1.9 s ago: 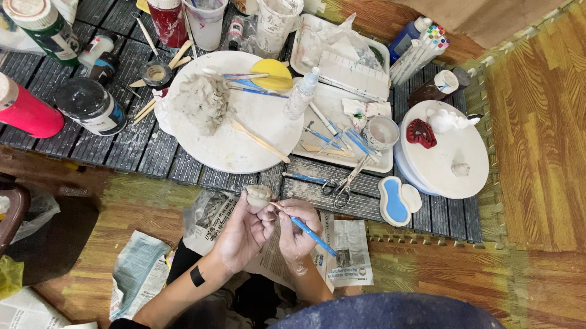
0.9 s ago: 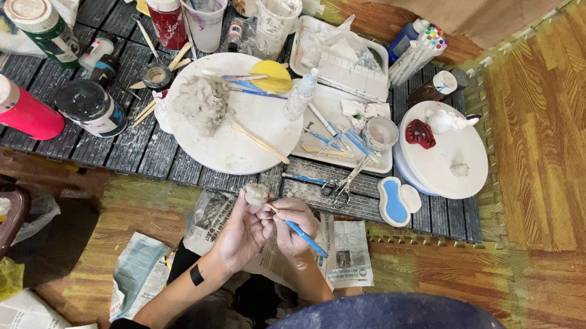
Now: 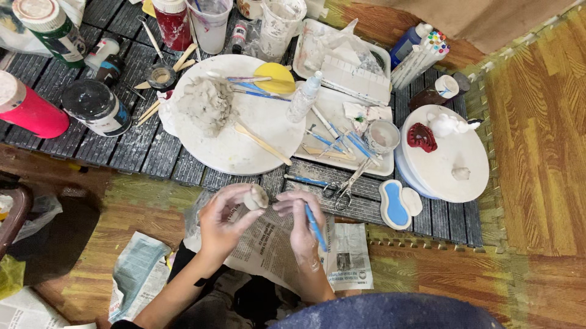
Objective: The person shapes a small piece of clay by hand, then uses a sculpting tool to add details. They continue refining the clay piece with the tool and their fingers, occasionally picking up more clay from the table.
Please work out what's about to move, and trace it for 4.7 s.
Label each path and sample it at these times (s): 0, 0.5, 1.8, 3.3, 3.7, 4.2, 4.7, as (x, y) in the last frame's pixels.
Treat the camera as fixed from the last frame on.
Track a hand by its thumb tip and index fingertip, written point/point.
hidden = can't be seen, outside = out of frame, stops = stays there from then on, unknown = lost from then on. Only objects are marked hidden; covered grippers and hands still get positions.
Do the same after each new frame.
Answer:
small gray clay piece: (256, 198) (269, 204) (260, 209) stops
blue-handled sculpting tool: (313, 224) (305, 220) (309, 232) (309, 229) (307, 231) (310, 233) (317, 235)
left hand: (261, 213)/(249, 188) (275, 230)/(258, 192) (268, 223)/(262, 200) stops
right hand: (297, 202)/(291, 196) (279, 209)/(282, 197) (287, 218)/(294, 213) (286, 213)/(292, 209) (283, 215)/(290, 211) (288, 217)/(294, 214) (299, 210)/(295, 205)

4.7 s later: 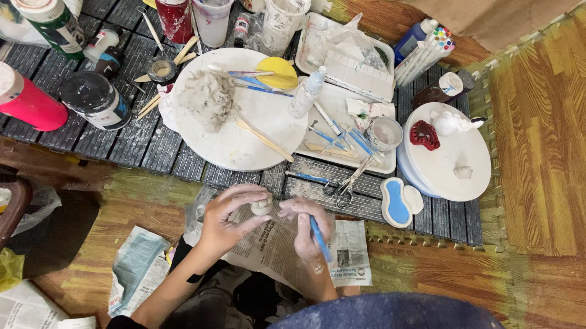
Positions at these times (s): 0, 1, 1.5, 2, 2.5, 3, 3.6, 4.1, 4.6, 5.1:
small gray clay piece: (262, 205) (270, 212) (267, 215) (271, 214) (272, 212) (270, 210) (270, 210) (268, 205) stops
blue-handled sculpting tool: (318, 235) (301, 214) (301, 213) (300, 214) (299, 216) (301, 213) (301, 211) (302, 220) (297, 225) (297, 230)
left hand: (268, 221)/(264, 197) (275, 222)/(273, 204) (275, 227)/(271, 209) (275, 221)/(275, 213) (273, 218)/(276, 209) (272, 214)/(273, 203) (276, 213)/(276, 202) (271, 214)/(263, 192) (273, 212)/(266, 191) (272, 212)/(261, 190)
right hand: (299, 210)/(296, 205) (278, 215)/(283, 195) (278, 213)/(280, 196) (279, 214)/(281, 200) (277, 216)/(279, 199) (274, 220)/(279, 199) (276, 218)/(278, 199) (272, 214)/(280, 203) (270, 213)/(284, 204) (267, 213)/(284, 206)

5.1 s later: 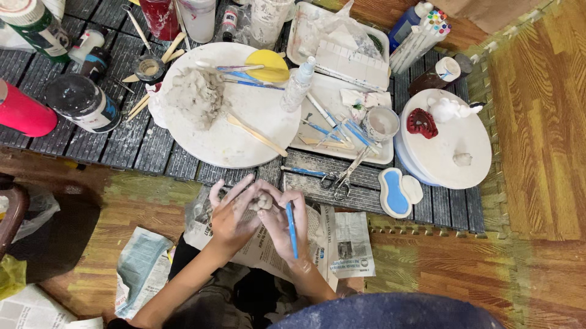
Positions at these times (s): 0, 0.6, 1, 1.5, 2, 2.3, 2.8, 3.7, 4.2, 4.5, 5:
small gray clay piece: (262, 201) (242, 218) (245, 215) (255, 228) (251, 224) (258, 229) (267, 229) (264, 213) (264, 216) (266, 217) (266, 210)
blue-handled sculpting tool: (292, 227) (271, 242) (276, 239) (280, 234) (285, 236) (280, 224) (304, 241) (305, 220) stops
left hand: (267, 209)/(253, 187) (223, 170)/(251, 143) (222, 163)/(263, 153) (247, 173)/(283, 170) (238, 168)/(274, 177) (245, 171)/(269, 192) (213, 189)/(252, 169) (273, 232)/(262, 200) (257, 229)/(267, 206) (262, 235)/(271, 209) (262, 238)/(259, 192)
right hand: (261, 210)/(278, 202) (242, 232)/(259, 222) (242, 229)/(266, 218) (267, 213)/(275, 211) (276, 224)/(271, 217) (270, 205)/(265, 197) (313, 221)/(295, 221) (273, 211)/(288, 205) (272, 220)/(287, 210) stops

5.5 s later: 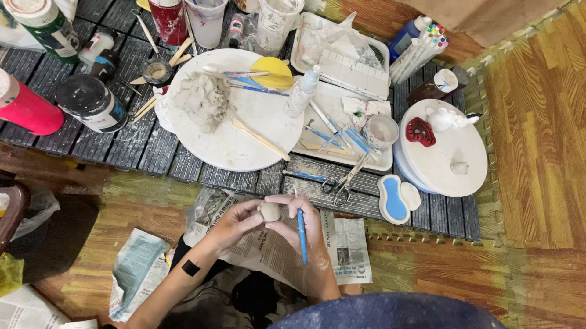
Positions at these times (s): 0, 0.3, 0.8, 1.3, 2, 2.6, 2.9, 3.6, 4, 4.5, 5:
small gray clay piece: (269, 212) (264, 213) (260, 211) (220, 182) (212, 187) (221, 189) (218, 193) (208, 181) (213, 166) (207, 163) (206, 154)
blue-handled sculpting tool: (301, 232) (298, 236) (299, 232) (286, 140) (246, 111) stops
thin dark blue paintbrush: (259, 90) (259, 90) (259, 90) (259, 90) (259, 90) (259, 90) (249, 89) (254, 93) (242, 27) outside outside
left hand: (262, 216)/(272, 206) (259, 216)/(267, 201) (258, 219)/(264, 200) (230, 196)/(221, 164) (215, 203)/(214, 167) (231, 200)/(227, 173) (230, 204)/(219, 176) (217, 188)/(207, 168) (225, 175)/(213, 153) (217, 170)/(204, 150) (217, 160)/(204, 139)
right hand: (266, 223)/(292, 212) (262, 226)/(288, 215) (262, 219)/(285, 206) (283, 130)/(281, 119) (275, 102)/(269, 88) (273, 89)/(272, 78) (273, 93)/(272, 88) (275, 94)/(273, 81) (249, 44)/(247, 25) (235, 2)/(236, 5) outside

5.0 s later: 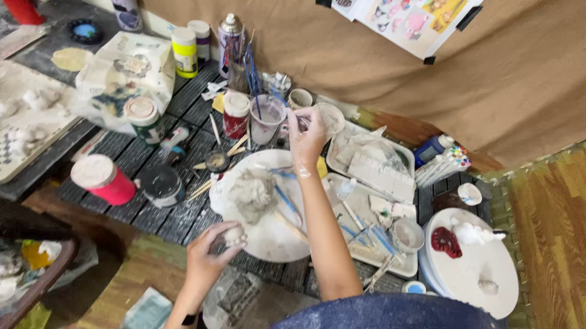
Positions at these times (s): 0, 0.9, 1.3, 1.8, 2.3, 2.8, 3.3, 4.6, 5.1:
small gray clay piece: (234, 238) (258, 268) (264, 280) (268, 278) (269, 280) (266, 282) (266, 283) (260, 280) (262, 274)
thin dark blue paintbrush: (300, 119) (309, 314) outside outside outside outside outside outside outside
left hand: (243, 244)/(235, 223) (265, 283)/(261, 256) (268, 293)/(266, 266) (272, 292)/(266, 267) (272, 295)/(269, 268) (270, 295)/(266, 271) (272, 295)/(269, 269) (265, 291)/(265, 265) (267, 288)/(264, 260)
right hand: (291, 112)/(297, 116) (317, 261)/(314, 259) (309, 278)/(307, 274) (325, 278)/(321, 275) (324, 285)/(320, 281) (328, 283)/(323, 280) (328, 283)/(324, 280) (325, 288)/(319, 286) (323, 293)/(320, 288)

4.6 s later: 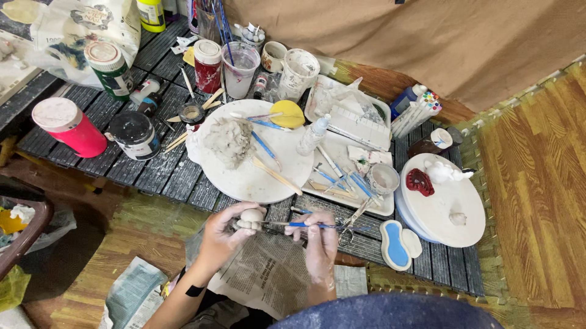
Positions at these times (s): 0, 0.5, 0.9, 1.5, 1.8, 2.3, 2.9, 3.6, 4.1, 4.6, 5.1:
small gray clay piece: (251, 219) (253, 215) (252, 215) (255, 215) (259, 215) (264, 219) (264, 219) (268, 224) (270, 226) (265, 218) (266, 217)
thin dark blue paintbrush: (309, 225) (313, 229) (317, 223) (316, 228) (309, 236) (316, 230) (313, 231) (323, 218) (323, 218) (319, 226) (324, 218)
left hand: (256, 230)/(256, 206) (258, 227)/(255, 202) (256, 226)/(254, 202) (243, 207)/(256, 221) (250, 211)/(270, 203) (258, 214)/(273, 205) (262, 216)/(275, 206) (270, 229)/(278, 210) (271, 232)/(278, 213) (262, 217)/(275, 206) (261, 213)/(276, 208)
right hand: (313, 223)/(308, 221) (312, 227)/(308, 223) (317, 221)/(312, 219) (306, 221)/(303, 221) (293, 227)/(294, 224) (306, 221)/(303, 218) (304, 222)/(301, 220) (314, 211)/(308, 212) (315, 213)/(308, 214) (310, 220)/(303, 219) (315, 215)/(308, 215)

